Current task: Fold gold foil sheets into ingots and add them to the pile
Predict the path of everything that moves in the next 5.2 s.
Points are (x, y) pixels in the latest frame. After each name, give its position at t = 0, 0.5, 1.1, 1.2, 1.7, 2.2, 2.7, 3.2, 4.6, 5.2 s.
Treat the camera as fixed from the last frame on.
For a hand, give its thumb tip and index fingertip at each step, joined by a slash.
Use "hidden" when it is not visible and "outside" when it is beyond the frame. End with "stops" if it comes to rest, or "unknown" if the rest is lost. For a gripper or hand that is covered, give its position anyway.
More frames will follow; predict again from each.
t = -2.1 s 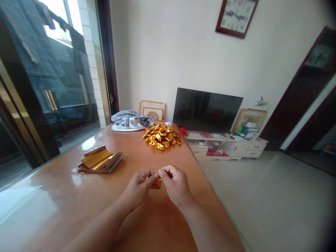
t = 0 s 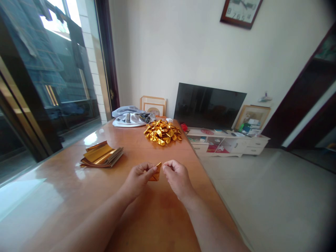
gold foil ingot: (156, 173) (155, 175) (157, 170) (157, 170) (157, 169) (157, 169) (157, 170) (155, 162) stops
left hand: (158, 168)/(157, 174) (160, 171)/(157, 180) (155, 171)/(157, 173) (154, 171)/(157, 171) (153, 171)/(157, 170) (152, 169)/(156, 170) (154, 168)/(156, 169) (152, 166)/(150, 156) (153, 168)/(153, 161) (152, 168)/(153, 161)
right hand: (165, 166)/(164, 170) (162, 169)/(162, 173) (163, 169)/(163, 171) (163, 169)/(163, 172) (162, 170)/(162, 172) (161, 173)/(161, 172) (160, 172)/(159, 174) (167, 165)/(165, 166) (163, 166)/(161, 163) (162, 168)/(160, 162)

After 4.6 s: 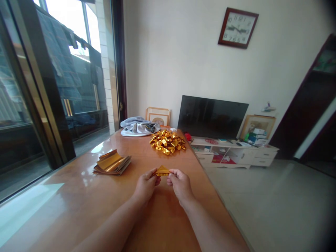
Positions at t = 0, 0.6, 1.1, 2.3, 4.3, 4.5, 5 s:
right hand: (170, 174)/(168, 171) (169, 176)/(166, 171) (169, 176)/(166, 171) (170, 175)/(167, 174) (168, 183)/(165, 177) (171, 180)/(169, 179) (172, 175)/(168, 177)

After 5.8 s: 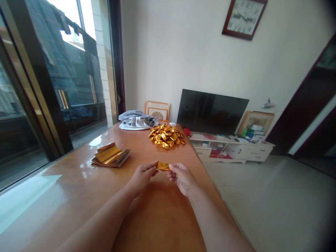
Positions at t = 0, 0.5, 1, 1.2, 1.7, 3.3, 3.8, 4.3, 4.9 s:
gold foil ingot: (163, 167) (165, 167) (164, 168) (162, 167) (158, 163) (171, 151) (174, 145) (172, 146) (172, 147)
left hand: (158, 167)/(161, 163) (157, 174)/(162, 161) (160, 174)/(163, 161) (160, 172)/(161, 160) (159, 167)/(160, 161) (149, 160)/(148, 158) stops
right hand: (170, 165)/(172, 168) (170, 167)/(170, 169) (170, 167)/(170, 170) (168, 167)/(168, 169) (168, 161)/(165, 165) (171, 155)/(172, 155) (174, 148)/(174, 146) stops

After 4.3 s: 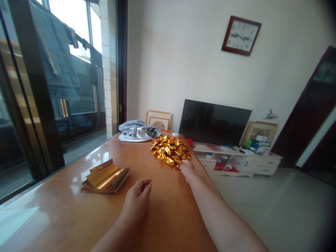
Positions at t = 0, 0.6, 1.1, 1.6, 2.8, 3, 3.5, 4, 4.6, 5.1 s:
gold foil ingot: (178, 162) (178, 164) (169, 164) (169, 164) (168, 166) (150, 179) (148, 181) (150, 183) stops
left hand: (153, 184)/(152, 182) (152, 184)/(151, 182) (131, 175)/(130, 173) (122, 173)/(121, 171) (140, 180)/(138, 175) (143, 184)/(141, 174) (143, 184)/(145, 179) (145, 189)/(148, 181) (146, 192)/(150, 184) (145, 193)/(150, 187)
right hand: (180, 165)/(178, 165) (181, 165)/(180, 163) (172, 166)/(173, 169) (173, 173)/(173, 174) (172, 170)/(172, 171) (162, 180)/(161, 182) (157, 185)/(156, 184) (159, 186)/(153, 185) (159, 187)/(153, 190) (158, 188)/(153, 191)

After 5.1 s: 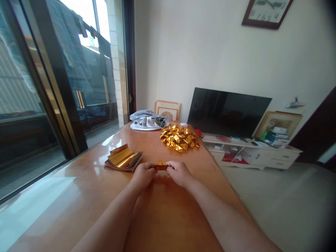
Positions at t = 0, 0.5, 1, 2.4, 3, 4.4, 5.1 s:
left hand: (157, 172)/(161, 168) (157, 172)/(161, 168) (155, 173)/(157, 171) (156, 171)/(158, 170) (155, 166)/(156, 166) (157, 159)/(162, 160) (159, 162)/(160, 162)
right hand: (169, 169)/(163, 171) (168, 169)/(164, 171) (168, 169)/(164, 172) (169, 170)/(163, 171) (169, 166)/(166, 159) (164, 167)/(164, 167) (170, 160)/(170, 162)

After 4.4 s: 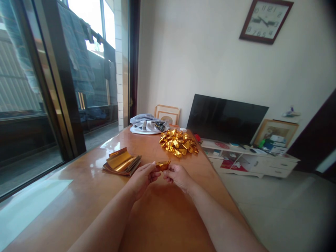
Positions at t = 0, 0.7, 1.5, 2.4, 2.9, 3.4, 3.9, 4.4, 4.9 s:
gold foil ingot: (163, 166) (160, 166) (161, 168) (180, 156) (188, 156) stops
left hand: (156, 163)/(161, 165) (158, 167)/(159, 166) (156, 167)/(158, 165) (153, 168)/(149, 162) (153, 168)/(151, 164) (154, 167)/(152, 166) (152, 166)/(151, 167) (138, 161)/(139, 162) (127, 169)/(129, 170)
right hand: (163, 172)/(163, 172) (169, 166)/(169, 168) (167, 169)/(168, 172) (184, 159)/(184, 162) (191, 155)/(192, 158) (189, 157)/(189, 156) (191, 165)/(191, 166) (188, 182)/(186, 182) (187, 188)/(185, 194)

